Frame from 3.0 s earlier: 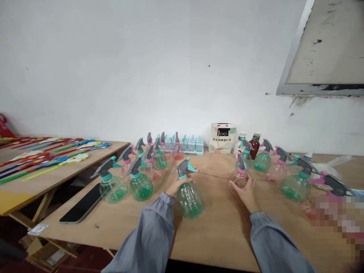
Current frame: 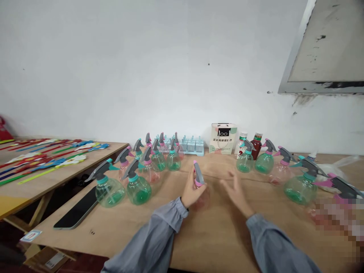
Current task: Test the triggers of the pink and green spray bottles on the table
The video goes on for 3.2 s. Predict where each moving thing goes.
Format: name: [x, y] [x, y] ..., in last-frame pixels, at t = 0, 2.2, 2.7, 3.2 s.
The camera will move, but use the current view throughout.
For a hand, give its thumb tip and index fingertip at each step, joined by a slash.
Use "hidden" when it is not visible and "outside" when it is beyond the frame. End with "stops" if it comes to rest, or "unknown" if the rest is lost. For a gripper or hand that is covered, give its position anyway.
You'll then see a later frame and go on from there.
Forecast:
pink spray bottle: [200, 191] [193, 199] [179, 184] [168, 172]
green spray bottle with teal trigger: [245, 160] [247, 182] stops
left hand: [204, 183]/[198, 168] [196, 180]/[195, 177] unknown
right hand: [223, 181]/[229, 171] [240, 187]/[254, 179] stops

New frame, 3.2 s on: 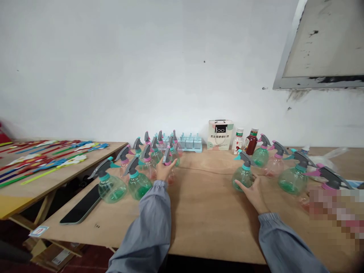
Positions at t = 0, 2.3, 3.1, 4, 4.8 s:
green spray bottle with teal trigger: [243, 176] [198, 195] [199, 195] [200, 193] [196, 188]
pink spray bottle: [321, 195] hidden [242, 178] stops
left hand: [175, 159]/[170, 160] [200, 179]/[206, 167] [198, 177]/[203, 170] [198, 176]/[202, 169] [197, 173]/[195, 171]

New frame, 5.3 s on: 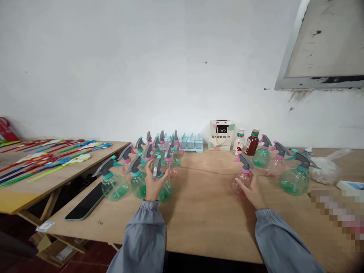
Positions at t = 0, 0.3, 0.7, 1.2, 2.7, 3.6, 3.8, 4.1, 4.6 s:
pink spray bottle: [243, 178] [243, 178] [231, 180] [208, 187] [205, 194] [207, 192] [202, 178] [197, 162] [194, 152]
green spray bottle with teal trigger: [295, 177] [295, 177] [295, 177] [295, 176] [242, 178] stops
left hand: [168, 169]/[156, 160] [170, 168]/[144, 159] [202, 187]/[188, 168] [216, 175]/[211, 163] [206, 173]/[209, 170] [206, 171]/[206, 172] unknown
right hand: [237, 179]/[246, 170] [237, 179]/[246, 170] [229, 186]/[234, 174] [276, 176]/[301, 170] [236, 181]/[248, 170] stops

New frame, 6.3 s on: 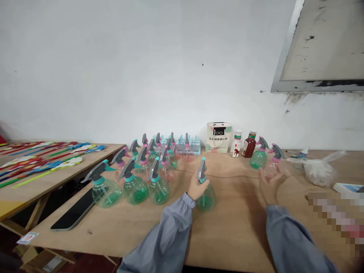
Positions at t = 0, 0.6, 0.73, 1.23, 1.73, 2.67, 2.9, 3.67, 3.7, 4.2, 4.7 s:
green spray bottle with teal trigger: [205, 191] [195, 200] [197, 202] [198, 199] [199, 203] [198, 200] [191, 186] [187, 165] [187, 164] [187, 158] [187, 158]
pink spray bottle: [272, 166] [261, 175] [254, 177] [250, 179] [249, 180] [249, 179] [249, 179] [245, 182] [245, 182] [235, 185] [212, 193]
left hand: [210, 179]/[207, 165] [201, 175]/[208, 172] [202, 177]/[207, 174] [197, 175]/[202, 173] [202, 179]/[207, 175] [199, 177]/[202, 176] [196, 170]/[197, 167] [193, 168]/[184, 161] [192, 166]/[184, 159] [194, 156]/[181, 151] [222, 187]/[213, 169]
right hand: [257, 170]/[273, 164] [252, 177]/[267, 170] [245, 181]/[259, 173] [242, 183]/[254, 173] [242, 185]/[254, 174] unknown

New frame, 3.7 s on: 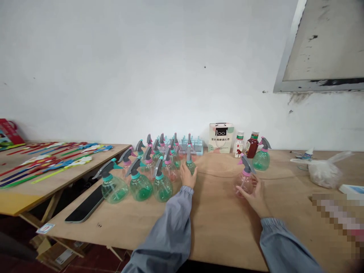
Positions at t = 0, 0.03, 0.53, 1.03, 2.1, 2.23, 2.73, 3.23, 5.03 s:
green spray bottle with teal trigger: [189, 163] [189, 163] [188, 155] stops
pink spray bottle: [246, 181] [246, 181] [236, 184] [213, 191] [203, 201] [204, 203] [204, 202] [204, 199] [189, 164]
green spray bottle with pink trigger: [262, 157] [262, 157] [262, 157] [262, 157] [257, 176] [255, 186] [251, 186] [247, 186] [244, 188]
left hand: [195, 167]/[187, 160] [195, 165]/[186, 158] [197, 155]/[184, 151] [223, 186]/[215, 168] [206, 182]/[212, 172] [206, 183]/[213, 175] [204, 182]/[208, 175] [200, 180]/[202, 174] [198, 159]/[192, 155]
right hand: [237, 186]/[251, 174] [236, 186]/[250, 174] [230, 191]/[239, 179] [228, 196]/[226, 181] [250, 182]/[265, 179] [246, 189]/[262, 185] unknown

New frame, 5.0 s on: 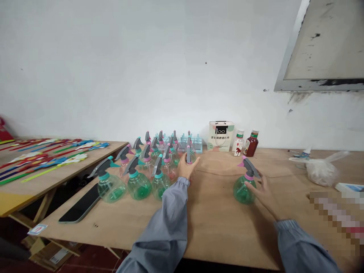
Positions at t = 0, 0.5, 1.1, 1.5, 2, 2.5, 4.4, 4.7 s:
pink spray bottle: [188, 163] [188, 164] [189, 169] [189, 168] [190, 169] [190, 169] [196, 173] [204, 177]
green spray bottle with pink trigger: [245, 187] [245, 186] [232, 192] [227, 190] [225, 192] [224, 190] [261, 157] [261, 157]
left hand: [198, 158]/[191, 154] [198, 162]/[182, 152] [195, 177]/[184, 164] [195, 177]/[184, 164] [196, 177]/[184, 164] [196, 178]/[185, 165] [202, 183]/[192, 167] [210, 188]/[199, 170]
right hand: [244, 181]/[254, 169] [240, 170]/[238, 167] [232, 172]/[226, 170] [227, 172]/[224, 171] [226, 176]/[221, 171] [227, 174]/[222, 170] [257, 159]/[264, 159] [244, 165]/[251, 158]

